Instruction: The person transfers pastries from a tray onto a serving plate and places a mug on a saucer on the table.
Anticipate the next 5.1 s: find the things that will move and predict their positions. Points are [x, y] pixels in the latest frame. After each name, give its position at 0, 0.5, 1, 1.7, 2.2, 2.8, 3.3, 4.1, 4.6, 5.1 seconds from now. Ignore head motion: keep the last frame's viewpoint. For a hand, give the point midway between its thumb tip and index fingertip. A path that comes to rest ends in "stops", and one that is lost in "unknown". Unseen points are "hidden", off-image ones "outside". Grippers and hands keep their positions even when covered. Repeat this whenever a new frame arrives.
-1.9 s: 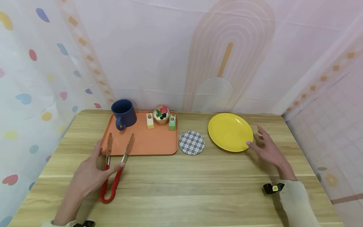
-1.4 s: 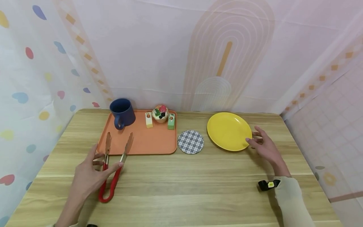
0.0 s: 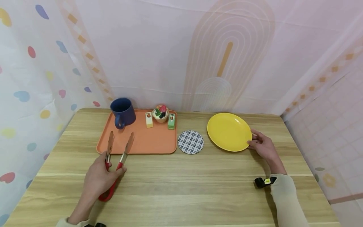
red-handled metal tongs: [115, 163] [116, 161] [118, 159] [124, 154] [129, 149] [132, 145] [134, 142] [136, 138] [137, 136] [137, 135]
left hand: [113, 164] [113, 158] [117, 158] [120, 150] [124, 147] [126, 143] [129, 142] [131, 139] [131, 138] [131, 136]

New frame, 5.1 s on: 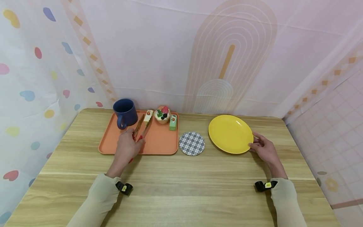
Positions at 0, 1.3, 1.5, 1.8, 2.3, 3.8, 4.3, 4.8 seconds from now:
red-handled metal tongs: [138, 136] [137, 135] [137, 135] [136, 135] [136, 134] [148, 134] [154, 132] [160, 133]
yellow and white cake slice: [148, 117] [147, 116] [147, 115] [147, 114] [148, 112] [162, 111] [168, 110] [174, 112]
left hand: [133, 137] [132, 136] [132, 137] [132, 136] [132, 134] [145, 135] [150, 133] [156, 134]

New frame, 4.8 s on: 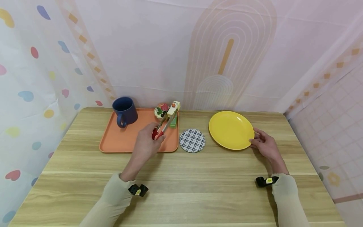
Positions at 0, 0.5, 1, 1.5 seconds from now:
red-handled metal tongs: [159, 131] [165, 131] [169, 130] [174, 131]
yellow and white cake slice: [174, 109] [179, 109] [183, 110] [188, 110]
left hand: [155, 132] [160, 130] [165, 130] [169, 131]

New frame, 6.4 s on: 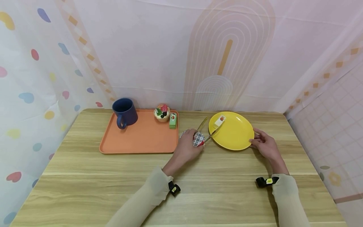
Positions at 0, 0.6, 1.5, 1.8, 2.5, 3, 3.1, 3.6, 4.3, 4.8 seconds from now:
red-handled metal tongs: [200, 137] [193, 137] [181, 133] [177, 131] [166, 127] [161, 125] [160, 125] [156, 124] [152, 125] [153, 126]
left hand: [193, 139] [186, 138] [174, 132] [171, 131] [162, 127] [156, 127] [154, 127] [150, 127] [147, 127] [147, 129]

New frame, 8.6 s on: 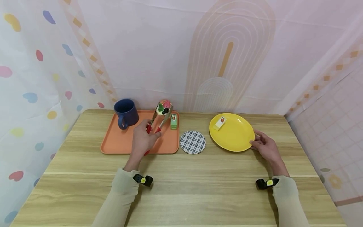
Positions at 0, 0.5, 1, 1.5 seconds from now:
red-handled metal tongs: [155, 126] [158, 126] [163, 127] [171, 128]
round fruit-topped cupcake: [164, 108] [168, 109] [174, 109] [183, 111]
left hand: [149, 128] [153, 128] [158, 129] [165, 129]

